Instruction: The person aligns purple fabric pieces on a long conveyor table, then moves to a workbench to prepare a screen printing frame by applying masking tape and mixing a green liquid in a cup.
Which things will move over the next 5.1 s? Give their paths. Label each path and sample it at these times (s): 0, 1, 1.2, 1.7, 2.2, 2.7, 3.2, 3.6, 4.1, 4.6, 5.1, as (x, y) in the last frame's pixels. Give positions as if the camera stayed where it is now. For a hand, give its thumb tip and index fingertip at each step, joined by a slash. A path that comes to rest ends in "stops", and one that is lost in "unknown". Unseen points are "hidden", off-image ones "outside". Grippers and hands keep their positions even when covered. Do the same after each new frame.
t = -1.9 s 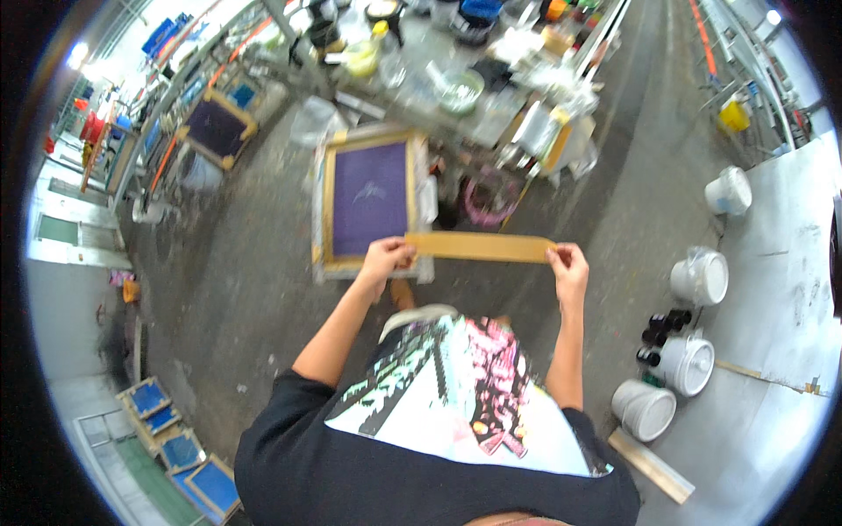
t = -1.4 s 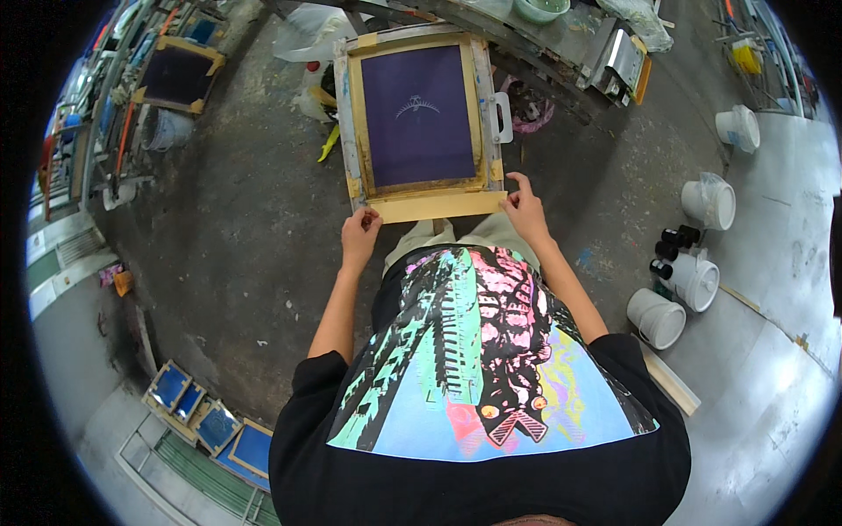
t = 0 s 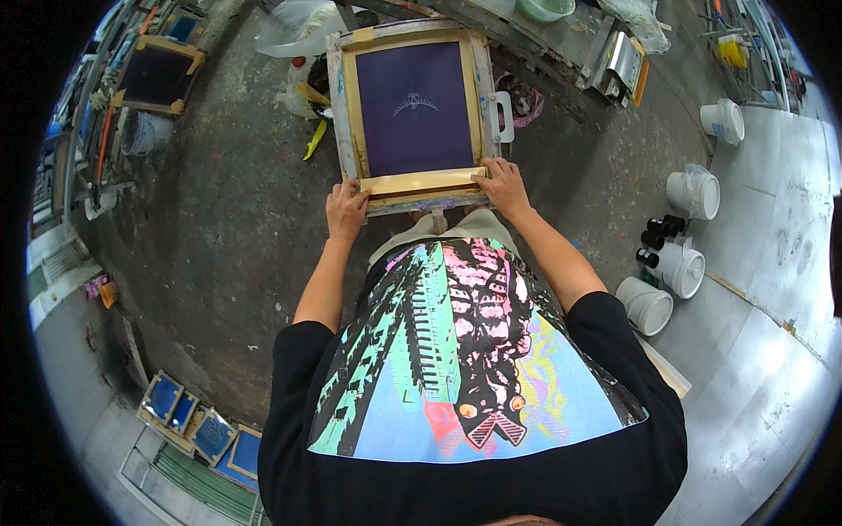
purple screen printing frame: (414, 113) (414, 113) (414, 113) (414, 113) (416, 124) (420, 140) (423, 137) (422, 123) (423, 120) (421, 134) (418, 119)
left hand: (366, 200)/(368, 192) (366, 201)/(365, 198) (367, 199)/(365, 196) (364, 188)/(347, 175) (367, 184)/(344, 175) (350, 171)/(351, 171) (356, 169)/(347, 171) (361, 166)/(346, 172) (364, 166)/(352, 173) (364, 164)/(349, 175) (362, 166)/(342, 169)
right hand: (483, 185)/(476, 177) (488, 186)/(480, 180) (487, 184)/(481, 179) (465, 168)/(468, 162) (447, 177)/(451, 168) (389, 183)/(393, 172) (388, 190)/(389, 173) (472, 180)/(469, 166) (439, 191)/(435, 188) (381, 201)/(373, 201) (469, 189)/(462, 187)

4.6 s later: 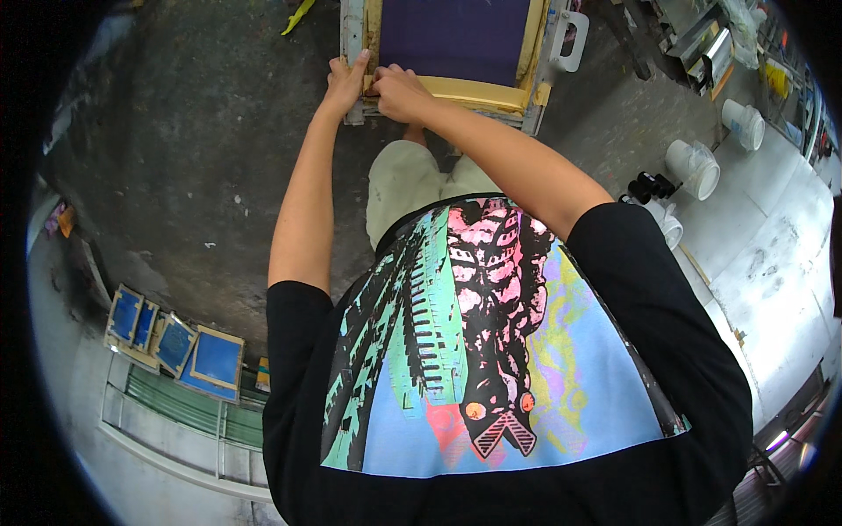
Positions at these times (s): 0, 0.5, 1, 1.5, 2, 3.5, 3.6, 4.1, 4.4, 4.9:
purple screen printing frame: (451, 26) (451, 7) (453, 3) stops
left hand: (368, 50)/(341, 61) (363, 53)/(333, 52) (369, 69)/(333, 54) (357, 81)/(321, 55) (358, 56)/(331, 46) (366, 86)/(326, 45) stops
right hand: (381, 99)/(370, 97) (496, 105)/(488, 100) (522, 111)/(521, 99) (520, 96)/(541, 80) (520, 100)/(540, 87) (509, 94)/(537, 84) (509, 95)/(537, 84) (517, 87)/(537, 85) (515, 82)/(537, 84) (519, 78)/(539, 82)

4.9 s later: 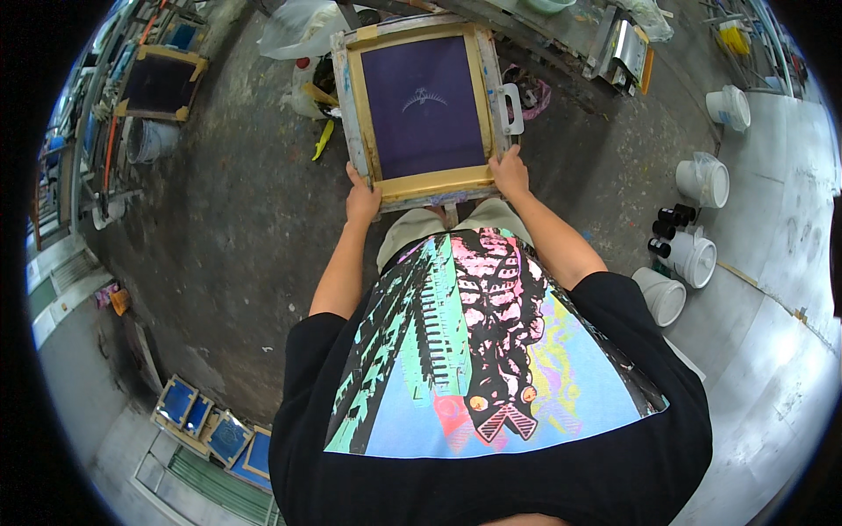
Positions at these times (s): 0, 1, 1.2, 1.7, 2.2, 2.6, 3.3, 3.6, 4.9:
strip of tan masking tape: (434, 181) (434, 181) (432, 182) (415, 197) hidden hidden hidden hidden hidden
purple screen printing frame: (424, 109) (424, 109) (422, 109) (387, 125) (201, 128) (205, 157) (195, 179) (188, 174) (178, 185)
left hand: (377, 189)/(344, 163) (375, 189)/(359, 173) (372, 188)/(357, 177) (349, 200)/(341, 205) (281, 183)/(302, 170) (276, 183)/(308, 157) (284, 184)/(317, 164) (303, 152)/(339, 138) (275, 189)/(287, 163)
right hand: (493, 156)/(512, 153) (491, 166)/(500, 159) (490, 169)/(499, 158) (467, 166)/(476, 152) (313, 302)/(251, 219) (343, 372)/(270, 361) (346, 358)/(276, 369) (331, 364)/(273, 372) (323, 224)/(274, 170)

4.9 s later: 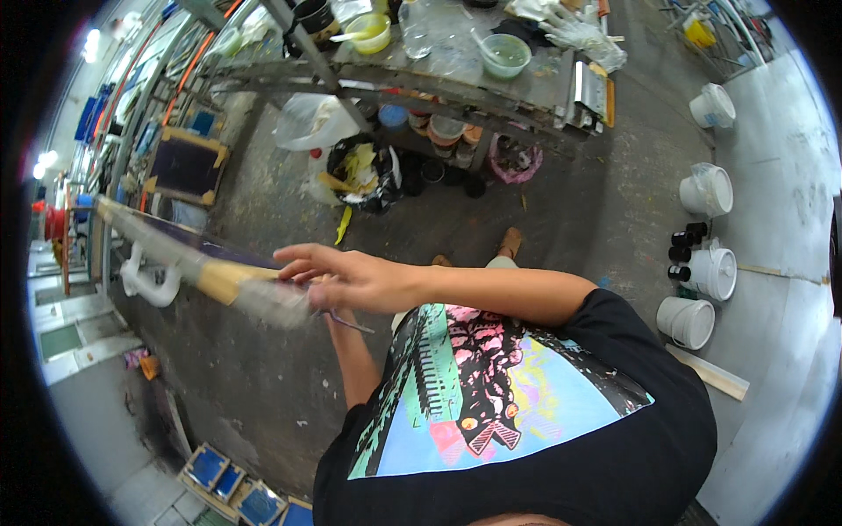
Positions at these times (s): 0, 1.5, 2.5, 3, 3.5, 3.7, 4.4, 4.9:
strip of tan masking tape: hidden (427, 250) (432, 234) (429, 235) (383, 244) stops
purple screen printing frame: (210, 260) (391, 193) (400, 176) stops
left hand: (294, 268)/(303, 245) (335, 266)/(358, 260) (373, 253)/(367, 256) (349, 268)/(350, 268) (370, 302)/(359, 299) (372, 305)/(363, 304) (484, 109)/(455, 95) (502, 78)/(464, 72)
right hand: (318, 290)/(285, 252) (498, 228)/(492, 234) (493, 230)/(491, 225) (493, 231)/(493, 226) (505, 241)/(505, 243) (515, 247)/(515, 247) (567, 261)/(565, 261) (607, 247)/(605, 245)

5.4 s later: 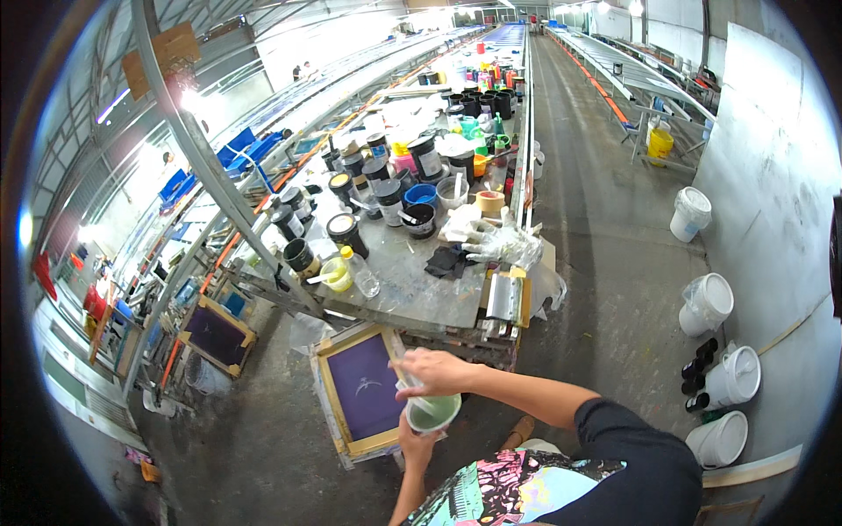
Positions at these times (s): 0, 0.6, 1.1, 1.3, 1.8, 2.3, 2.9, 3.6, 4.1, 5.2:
plastic cup of green liquid: (432, 410) (366, 483) (348, 490) (347, 493) (350, 494) (349, 486) (349, 485) (343, 487) (343, 493) (337, 485)
white plastic stirring stick: (413, 392) (379, 466) (368, 465) (389, 472) (394, 467) (399, 456) (401, 456) (378, 480) (381, 486) (392, 436)
left hand: (445, 425)/(418, 405) (393, 491)/(362, 475) (377, 497)/(341, 482) (377, 501)/(339, 483) (379, 505)/(343, 479) (380, 498)/(346, 475) (379, 496)/(344, 475) (373, 499)/(339, 477) (373, 506)/(338, 479) (367, 498)/(335, 472)
right hand: (405, 397)/(399, 372) (368, 484)/(359, 478) (364, 497)/(342, 498) (373, 496)/(351, 502) (372, 499)/(350, 507) (354, 482)/(350, 477) (357, 481)/(350, 478) (364, 505)/(342, 509) (358, 511)/(339, 513) (353, 476)/(345, 471)

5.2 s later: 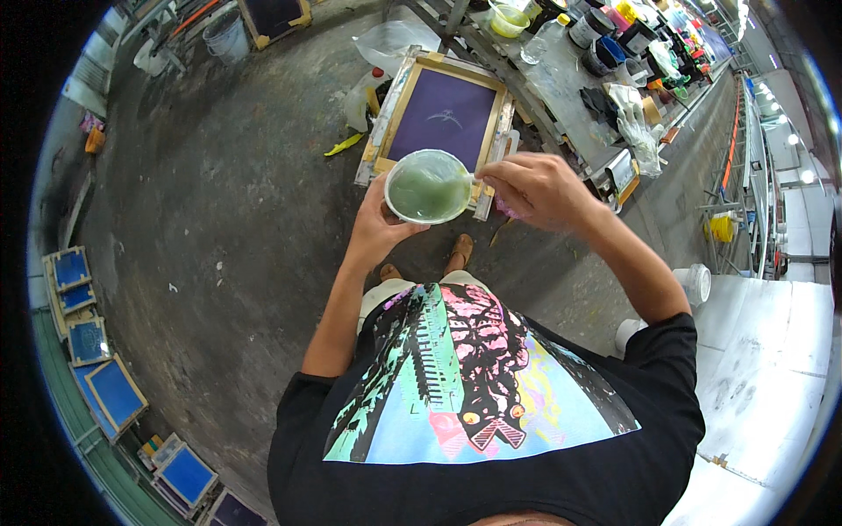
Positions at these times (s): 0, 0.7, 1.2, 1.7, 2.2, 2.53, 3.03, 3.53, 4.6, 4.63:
plastic cup of green liquid: (428, 188) (456, 179) (500, 147) (476, 136) (447, 135) (481, 138) (493, 147) (508, 128) (462, 154) (460, 156)
white plastic stirring stick: (463, 180) (484, 176) (534, 114) (477, 114) (448, 110) (488, 115) (503, 125) (519, 105) (489, 135) (487, 135)
clear bottle with yellow cap: (543, 39) (543, 39) (543, 39) (543, 39) (552, 67) (552, 126) (563, 138) (585, 115) (619, 71) (619, 71)
left hand: (430, 227)/(408, 171) (455, 214)/(436, 164) (501, 173)/(484, 133) (495, 161)/(462, 130) (466, 162)/(430, 131) (485, 164)/(463, 125) (490, 174)/(475, 128) (511, 154)/(491, 114) (470, 180)/(450, 146) (469, 183)/(449, 148)
right hand: (492, 188)/(481, 177) (506, 184)/(500, 173) (548, 121)/(543, 116) (541, 33)/(558, 32) (544, 71)/(538, 55) (557, 154)/(550, 119) (575, 168)/(572, 139) (576, 132)/(568, 100) (487, 126)/(490, 115) (485, 128)/(488, 119)

